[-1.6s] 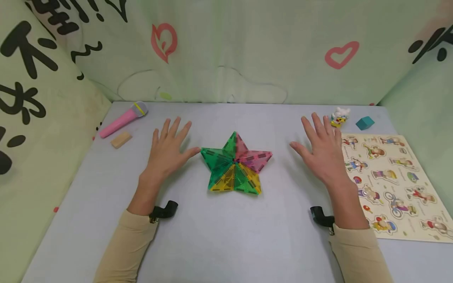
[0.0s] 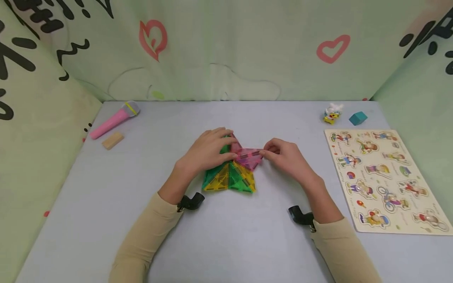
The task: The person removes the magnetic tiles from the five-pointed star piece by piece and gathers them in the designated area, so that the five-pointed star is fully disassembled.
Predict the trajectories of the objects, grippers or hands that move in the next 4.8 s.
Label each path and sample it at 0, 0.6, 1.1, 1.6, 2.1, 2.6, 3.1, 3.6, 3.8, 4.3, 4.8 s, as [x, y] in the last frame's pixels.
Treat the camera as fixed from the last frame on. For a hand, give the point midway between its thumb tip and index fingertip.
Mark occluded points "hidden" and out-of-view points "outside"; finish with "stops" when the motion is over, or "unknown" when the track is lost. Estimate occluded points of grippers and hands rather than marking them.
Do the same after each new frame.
left hand: [244, 150] [246, 153] [246, 153] [249, 153] [254, 152] [248, 152] [247, 154] [247, 154] [246, 154] [250, 152] [251, 152]

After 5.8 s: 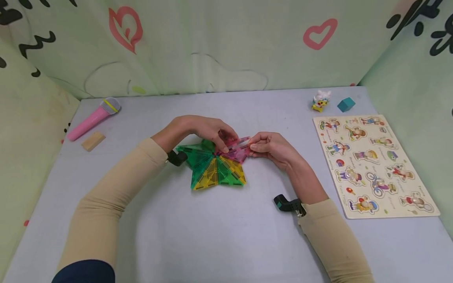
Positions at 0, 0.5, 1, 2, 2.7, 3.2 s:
pink triangular magnetic tile: [238, 153] [240, 153] [255, 127] [266, 106] stops
right hand: [255, 145] [258, 143] [274, 125] [282, 107] [282, 106] [275, 112]

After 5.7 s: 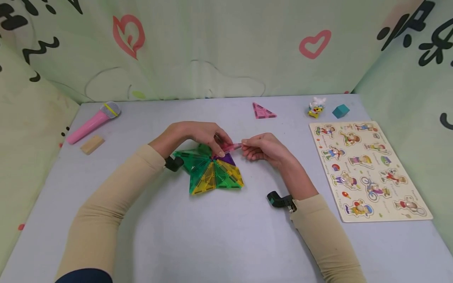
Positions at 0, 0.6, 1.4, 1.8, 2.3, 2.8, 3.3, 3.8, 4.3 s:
pink triangular magnetic tile: [231, 147] [229, 148] [229, 148] [230, 148] [235, 146] [240, 141] [255, 128] [272, 130] [273, 134]
right hand: [247, 145] [247, 146] [248, 149] [249, 148] [254, 145] [259, 139] [273, 130] [288, 130] [290, 138]

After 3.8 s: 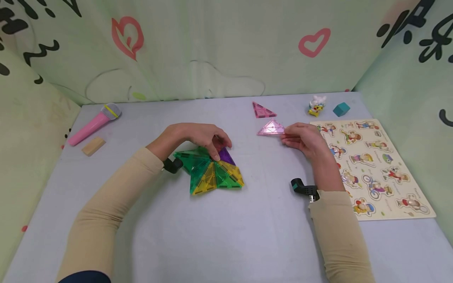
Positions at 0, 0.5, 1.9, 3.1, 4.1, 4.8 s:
right hand: [288, 129] [290, 137] [259, 141] [231, 149] stops

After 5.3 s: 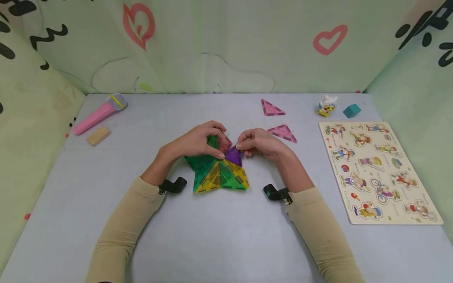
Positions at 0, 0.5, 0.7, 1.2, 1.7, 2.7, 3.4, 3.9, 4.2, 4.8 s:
purple triangular magnetic tile: [234, 156] [236, 156] [236, 155] [242, 130] [232, 118] [215, 111] stops
left hand: [232, 151] [232, 151] [231, 151] [231, 152] [231, 152] [230, 151] [231, 151] [231, 153] [233, 157] [231, 165]
right hand: [244, 145] [246, 144] [247, 143] [257, 123] [248, 110] [236, 108] [244, 154] [244, 162] stops

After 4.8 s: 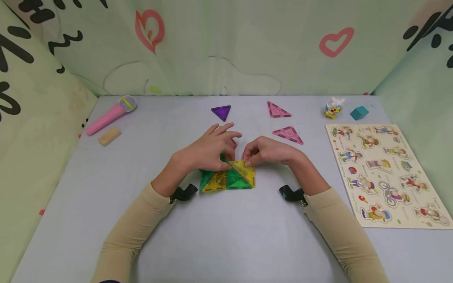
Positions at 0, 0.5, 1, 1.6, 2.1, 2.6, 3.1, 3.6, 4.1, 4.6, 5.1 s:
yellow triangular magnetic tile: [246, 170] [246, 170] [246, 170] [246, 170] [246, 170] [254, 168] [267, 163] [269, 157] [272, 154] [278, 150] [278, 150]
magnetic tile star: [224, 171] [224, 171] [224, 171] [224, 171] [224, 171] [222, 170] [217, 168] [209, 163] [203, 161] stops
left hand: [237, 165] [237, 165] [237, 166] [237, 167] [237, 167] [237, 168] [233, 163] [226, 156] [219, 153] stops
right hand: [251, 163] [251, 163] [251, 163] [252, 164] [252, 165] [263, 161] [276, 156] [278, 150] [280, 148] [246, 157] [234, 164]

